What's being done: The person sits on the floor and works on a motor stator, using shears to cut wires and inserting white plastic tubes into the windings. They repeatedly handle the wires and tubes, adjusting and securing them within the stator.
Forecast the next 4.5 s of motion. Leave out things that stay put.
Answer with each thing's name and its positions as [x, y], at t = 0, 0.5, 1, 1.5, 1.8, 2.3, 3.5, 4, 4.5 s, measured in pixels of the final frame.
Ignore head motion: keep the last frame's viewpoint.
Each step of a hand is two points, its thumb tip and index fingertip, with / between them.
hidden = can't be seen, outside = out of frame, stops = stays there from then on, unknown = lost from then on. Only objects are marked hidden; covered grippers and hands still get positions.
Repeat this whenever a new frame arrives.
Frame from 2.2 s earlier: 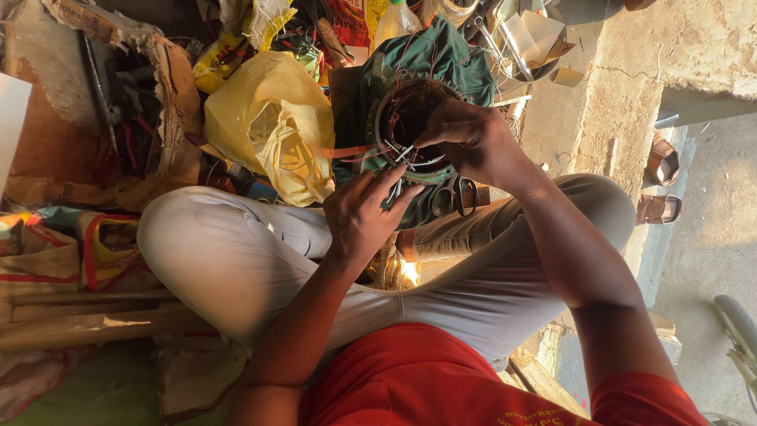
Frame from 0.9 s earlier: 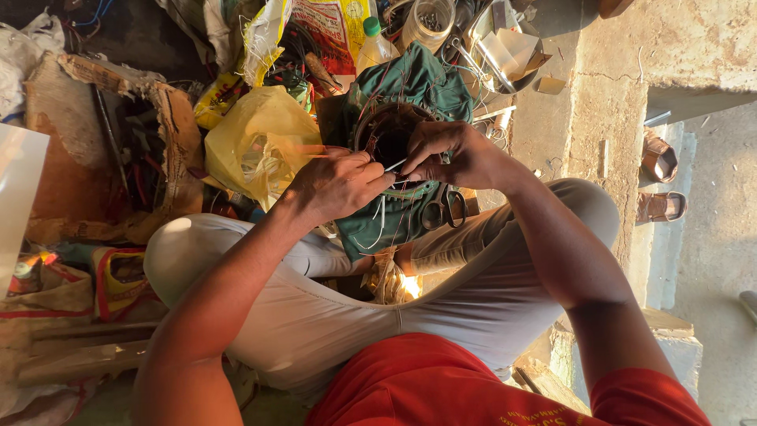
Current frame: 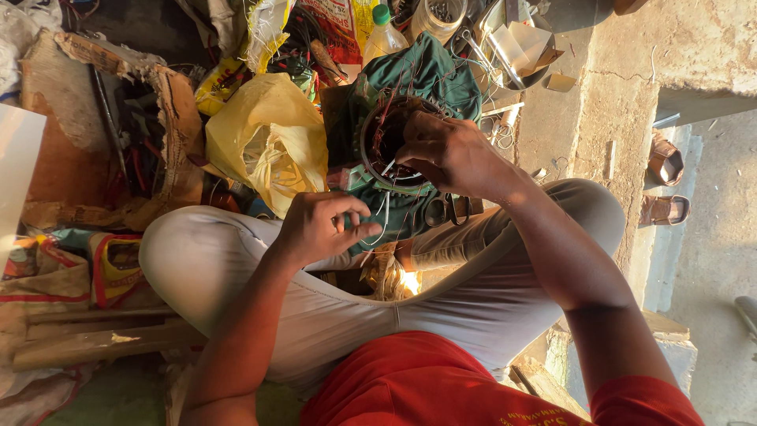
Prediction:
short white plastic tube: [389, 167] [393, 167] [394, 172] [394, 169] [392, 168] [398, 173] [408, 177] [411, 173] [414, 168]
left hand: [376, 228]/[362, 216] [393, 207]/[381, 194] [395, 191]/[390, 176] [398, 192]/[389, 176] [398, 198]/[381, 179] [410, 204]/[396, 169] [403, 193]/[395, 184] [411, 208]/[403, 176] [415, 206]/[404, 177]
right hand: [408, 169]/[398, 162] [414, 168]/[408, 161] [410, 178]/[406, 169] [416, 176]/[398, 166] [421, 173]/[399, 164] [424, 193]/[407, 177] [429, 197]/[418, 182] stops

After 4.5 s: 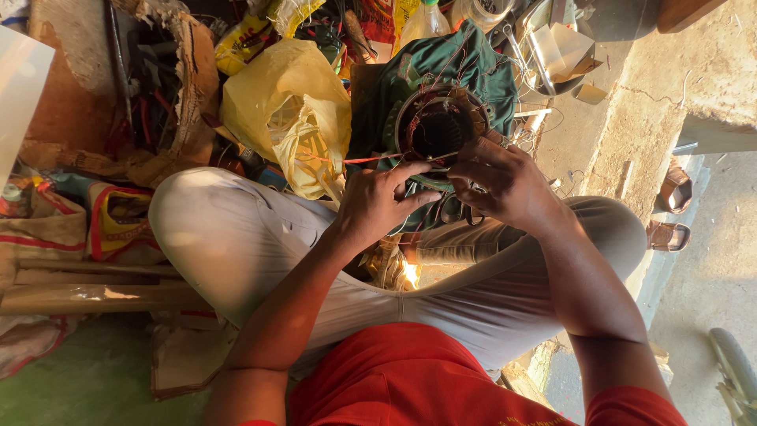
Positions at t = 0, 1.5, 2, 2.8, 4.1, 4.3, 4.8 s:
short white plastic tube: [441, 159] [435, 155] [419, 154] [415, 153] [414, 145] [415, 142] [409, 152]
left hand: [437, 198]/[428, 167] [435, 212]/[428, 154] [413, 195]/[394, 177] [407, 190]/[404, 180] [406, 184]/[409, 183] [406, 184]/[408, 184] [402, 198]/[397, 195]
right hand: [455, 192]/[451, 173] [441, 183]/[435, 161] [429, 173]/[421, 160] [434, 169]/[419, 157] [433, 159]/[431, 138] [433, 160]/[433, 130] [421, 166]/[421, 152]

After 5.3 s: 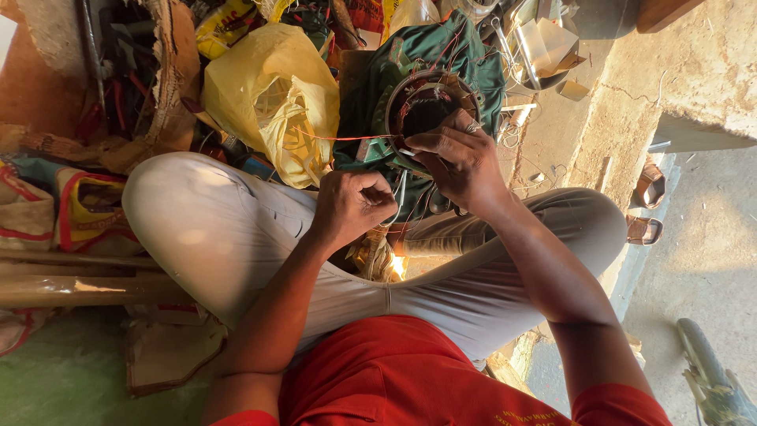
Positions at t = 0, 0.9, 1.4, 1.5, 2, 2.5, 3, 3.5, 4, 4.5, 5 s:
short white plastic tube: [407, 151] [407, 151] [402, 166] [401, 169] [396, 185] [403, 180] [414, 179] [415, 174] [408, 178] stops
thin red wire: hidden hidden hidden hidden hidden hidden [419, 147] [463, 117] [427, 109] [437, 210] [418, 221]
left hand: [393, 201]/[387, 199] [392, 197]/[380, 198] [380, 212]/[371, 211] [379, 215]/[371, 215] [385, 219]/[384, 203] [400, 188]/[399, 186] [399, 192]/[397, 190] [402, 186]/[406, 175] [403, 189]/[406, 184] [397, 188]/[404, 184] [403, 196]/[399, 190]
right hand: [416, 157]/[411, 140] [417, 156]/[413, 143] [423, 162]/[415, 152] [419, 162]/[414, 153] [418, 156]/[413, 149] [424, 161]/[412, 154] [415, 150]/[419, 142] [448, 157]/[445, 141] [433, 192]/[431, 179] [430, 205]/[436, 200] [442, 199]/[444, 178]

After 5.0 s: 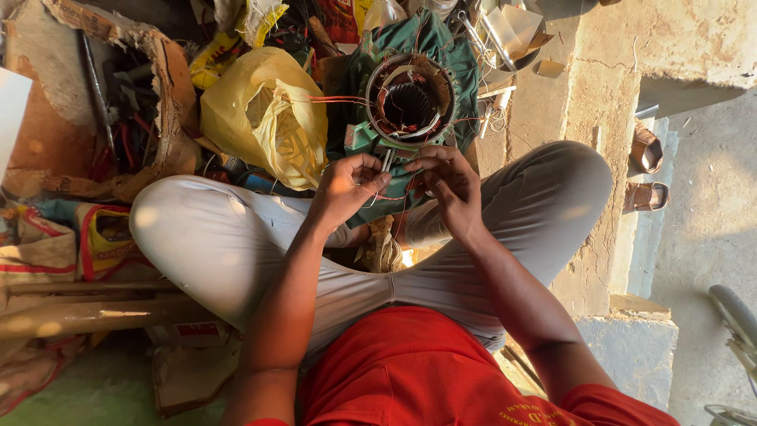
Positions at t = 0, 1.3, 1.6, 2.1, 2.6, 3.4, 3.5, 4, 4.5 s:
left hand: [389, 178]/[385, 174] [356, 193]/[357, 187] [307, 168]/[307, 162] [274, 130]/[259, 114] [217, 135]/[223, 112] [216, 122]/[188, 95] [215, 124]/[174, 88] [208, 175]/[173, 105] [213, 173]/[176, 101]
right hand: [425, 174]/[424, 153] [375, 251]/[388, 236] [381, 239]/[431, 243] [401, 187]/[433, 154] [390, 193]/[398, 176] [288, 152]/[278, 126] [289, 139]/[292, 108] [312, 131]/[317, 100] [283, 146]/[301, 103]

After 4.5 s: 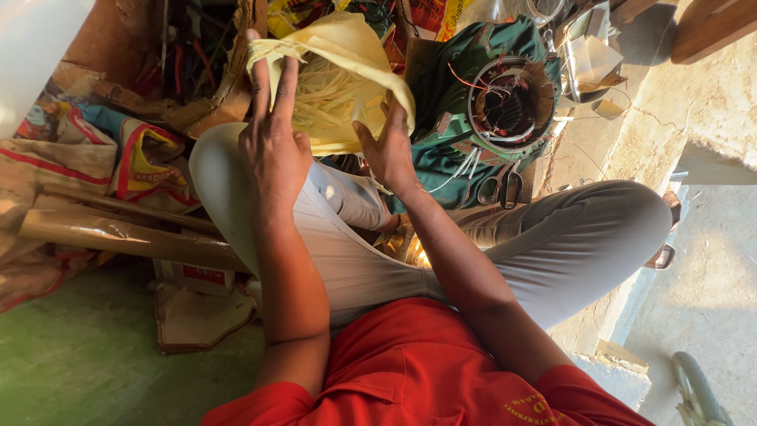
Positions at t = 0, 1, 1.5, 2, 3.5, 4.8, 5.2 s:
yellow plastic bag: [334, 83] [339, 91] [338, 93] [339, 113] [349, 108] stops
small pale sleeve piece: hidden hidden hidden hidden hidden [549, 232] [523, 248]
left hand: [290, 136]/[289, 56] [314, 146]/[339, 70] [316, 142]/[318, 66] [318, 128]/[294, 71] [450, 183]/[469, 168] [493, 230]/[517, 229] [489, 228]/[523, 225]
right hand: [355, 126]/[387, 89] [361, 145]/[369, 111] [359, 125]/[367, 81] [389, 242]/[391, 238] [383, 250]/[383, 240] [559, 239]/[566, 235] [539, 260]/[549, 264]

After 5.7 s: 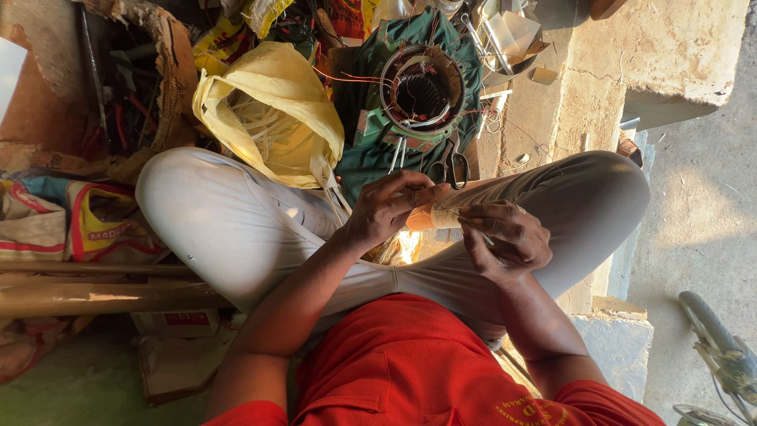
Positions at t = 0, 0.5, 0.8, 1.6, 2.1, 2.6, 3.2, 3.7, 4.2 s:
long white plastic tube: hidden hidden hidden hidden hidden hidden hidden [731, 198] [446, 168]
left hand: [426, 200]/[447, 185] [427, 201]/[448, 186] [429, 202]/[448, 187] [394, 159]/[398, 149] [361, 132]/[361, 114] [372, 152]/[369, 147] [410, 167]/[404, 158] [377, 149]/[373, 139] [390, 218]/[387, 186]
right hand: [462, 217]/[474, 219] [461, 220]/[472, 219] [460, 221]/[468, 220] [445, 153]/[445, 149] [432, 174]/[436, 152] [578, 226]/[577, 222] [499, 239]/[497, 237] [673, 224]/[686, 203] [412, 203]/[408, 169]

